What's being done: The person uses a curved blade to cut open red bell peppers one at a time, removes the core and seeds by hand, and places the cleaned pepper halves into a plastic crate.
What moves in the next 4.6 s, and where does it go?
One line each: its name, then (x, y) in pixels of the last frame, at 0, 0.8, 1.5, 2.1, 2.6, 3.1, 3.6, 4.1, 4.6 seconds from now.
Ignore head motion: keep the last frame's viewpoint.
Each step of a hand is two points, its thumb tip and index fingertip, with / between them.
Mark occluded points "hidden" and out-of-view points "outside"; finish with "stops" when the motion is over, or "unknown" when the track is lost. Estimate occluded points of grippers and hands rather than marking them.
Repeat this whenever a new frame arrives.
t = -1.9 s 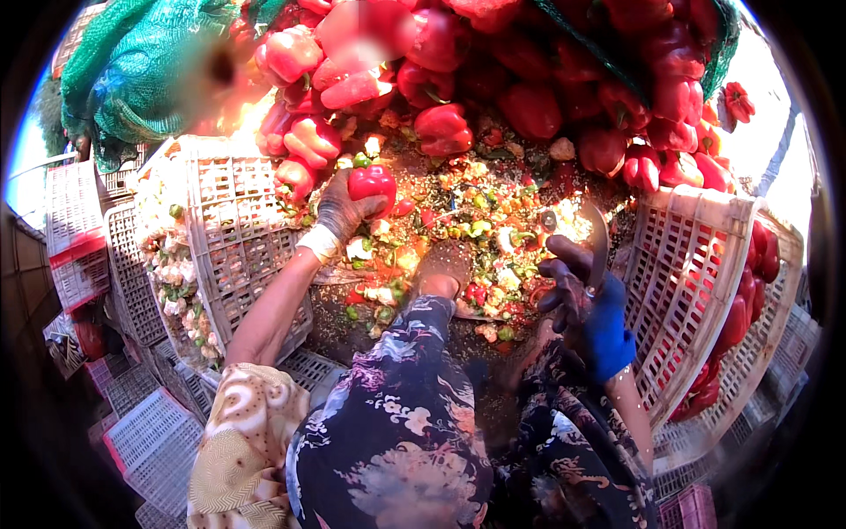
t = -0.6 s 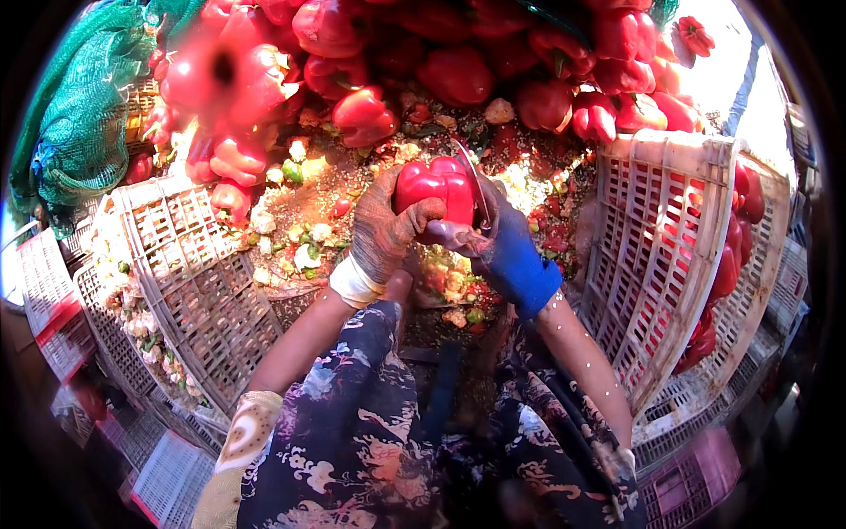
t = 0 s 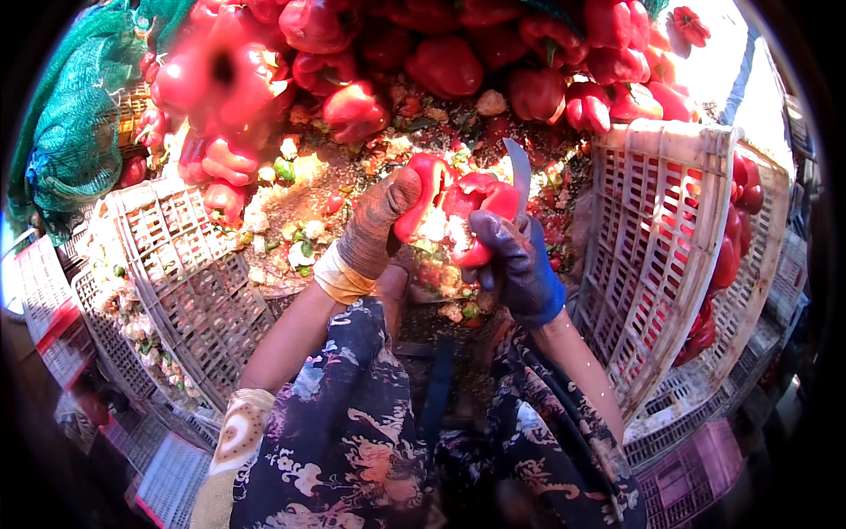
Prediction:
curved knife: (520, 179) (499, 193) (538, 198) (616, 225) (684, 380) (642, 356) (708, 394) (576, 219) (464, 168)
red bell pepper: (456, 209) (444, 253) (483, 230) (554, 233) (671, 370) hidden hidden hidden hidden
red bell pepper: (354, 111) (354, 111) (354, 111) (354, 111) (354, 111) (354, 111) (354, 111) (362, 110) (414, 156)
left hand: (400, 168)/(444, 170) (444, 235)/(449, 215) (435, 234)/(438, 210) (435, 218)/(433, 211) (302, 219)/(303, 213) (158, 235)/(150, 224) (317, 166)/(285, 112) (370, 136)/(353, 78) (430, 182)/(394, 112)
right hand: (478, 218)/(466, 236) (454, 251)/(462, 194) (493, 226)/(511, 187) (555, 236)/(586, 200) (659, 396)/(694, 373) (628, 377)/(647, 347) (685, 381)/(724, 348) (532, 248)/(543, 201) (442, 199)/(447, 164)

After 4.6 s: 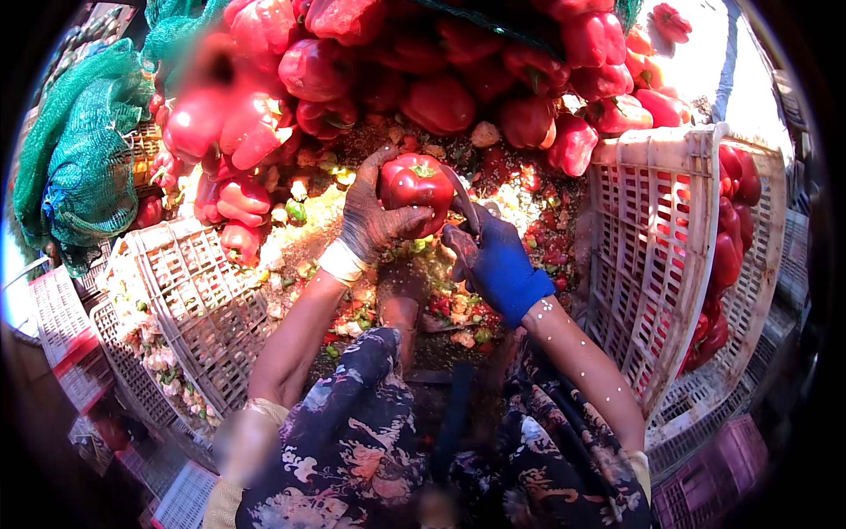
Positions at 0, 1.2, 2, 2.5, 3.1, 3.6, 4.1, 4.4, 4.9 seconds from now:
curved knife: (463, 201) (494, 220) (524, 223) (538, 237) (553, 251) (634, 301) (678, 332) (706, 379) (722, 381)
red bell pepper: (415, 193) (450, 237) (479, 252) (487, 245) (496, 275) (723, 365) (668, 328) (682, 340) hidden
pale pepper core: hidden hidden (446, 251) (455, 247) (389, 198) (315, 241) (327, 252) (212, 266) hidden
left hand: (431, 218)/(394, 153) (455, 259)/(432, 201) (449, 271)/(453, 219) (468, 246)/(466, 219) (407, 210)/(387, 186) (326, 244)/(312, 221) (340, 262)/(328, 237) (229, 278)/(201, 250) (260, 206)/(209, 154)
right hand: (443, 232)/(447, 198) (457, 273)/(472, 211) (494, 264)/(493, 241) (485, 278)/(479, 260) (517, 289)/(519, 248) (710, 380)/(728, 374) (660, 357)/(677, 331) (686, 374)/(698, 359) (682, 358)/(694, 321)

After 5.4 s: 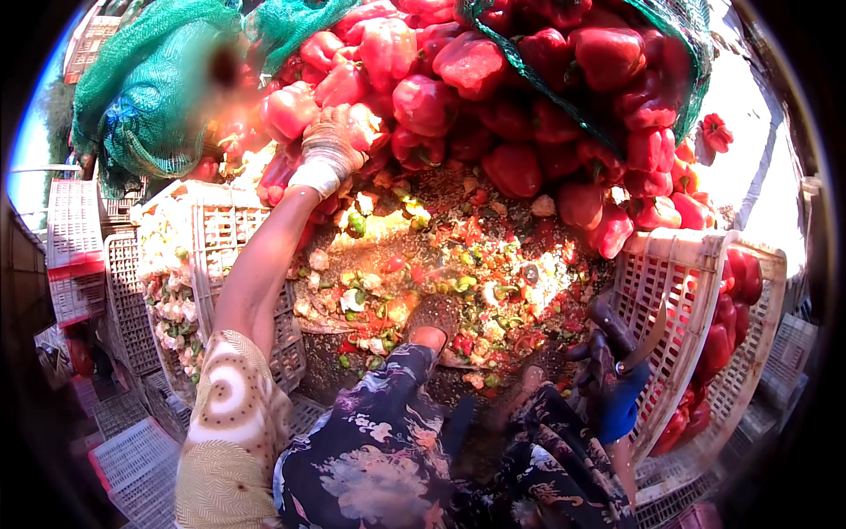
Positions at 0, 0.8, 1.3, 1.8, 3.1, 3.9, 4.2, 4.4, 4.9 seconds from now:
curved knife: (648, 341) (548, 287) (577, 294) (558, 309) (576, 314) (563, 294) (542, 293) (547, 295) (514, 322)
large red bell pepper: (357, 128) (515, 255) (530, 279) (516, 307) (534, 300) (535, 268) (516, 260) (519, 247) (508, 211)
left hand: (358, 153)/(342, 105) (520, 287)/(523, 241) (509, 253)/(524, 231) (495, 330)/(517, 259) (323, 231)/(306, 179) (534, 293)/(533, 229) (518, 262)/(508, 226) (516, 250)/(502, 217) (496, 196)/(485, 176)
right hand: (601, 338)/(602, 311) (522, 311)/(520, 281) (522, 324)/(529, 301) (513, 346)/(517, 320) (531, 330)/(530, 329) (518, 312)/(518, 305) (508, 304)/(517, 297) (521, 309)/(509, 316) (492, 344)/(481, 344)

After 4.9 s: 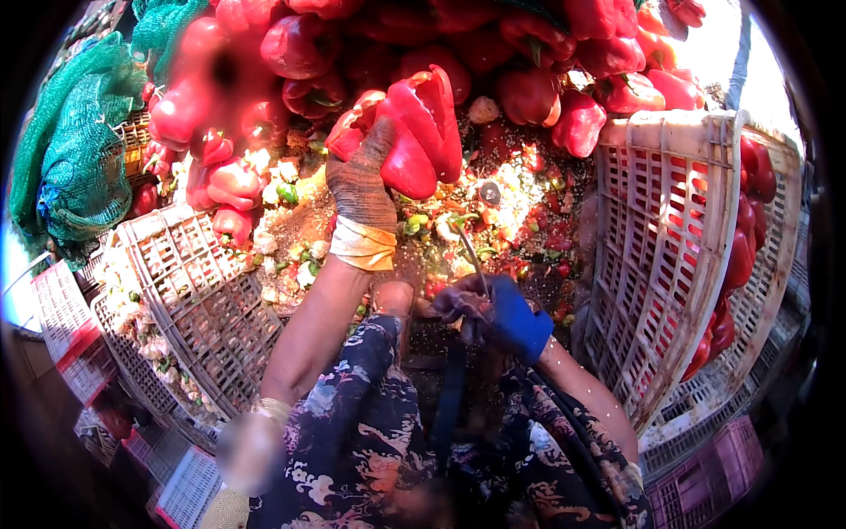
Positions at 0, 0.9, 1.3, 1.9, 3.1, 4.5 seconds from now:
curved knife: (472, 259) (624, 256) (679, 310) (705, 341) (667, 294) (469, 245)
large red bell pepper: (403, 132) (548, 219) (750, 400) (712, 337) hidden hidden
red bell pepper: (436, 66) (436, 66) (436, 66) (436, 66) (428, 82) (433, 115)
left hand: (387, 118)/(374, 98) (457, 224)/(476, 146) (362, 224)/(385, 181) (391, 251)/(411, 216) (432, 85)/(440, 69) (422, 118)/(406, 108)
right hand: (449, 293)/(441, 293) (564, 290)/(564, 256) (727, 423)/(742, 418) (698, 342)/(698, 351) (610, 302)/(617, 257) (454, 262)/(444, 264)

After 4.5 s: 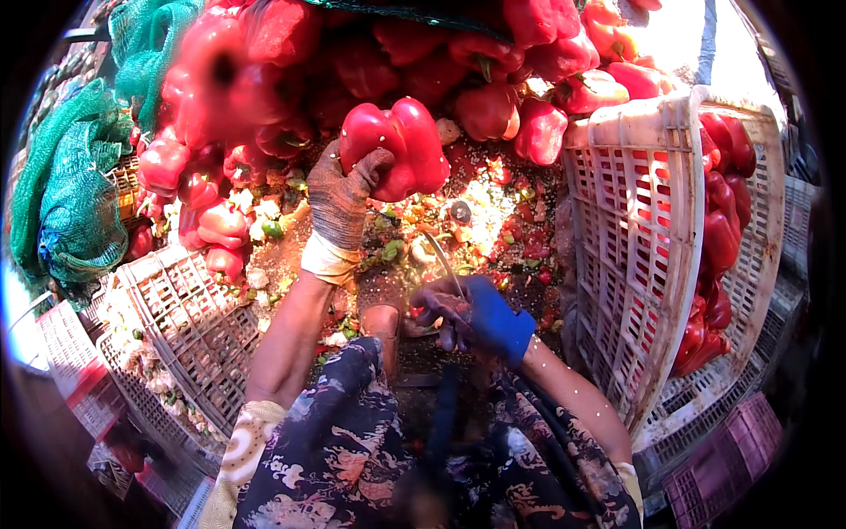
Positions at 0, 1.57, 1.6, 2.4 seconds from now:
curved knife: (446, 264) (504, 263) (501, 267) (546, 232)
red bell pepper: (394, 148) (453, 216) (451, 215) (461, 223)
left hand: (387, 150)/(375, 141) (447, 237)/(451, 234) (447, 239)/(451, 234) (443, 260)/(453, 242)
right hand: (431, 282)/(424, 285) (448, 283)/(474, 219) (443, 288)/(471, 216) (472, 266)/(482, 249)

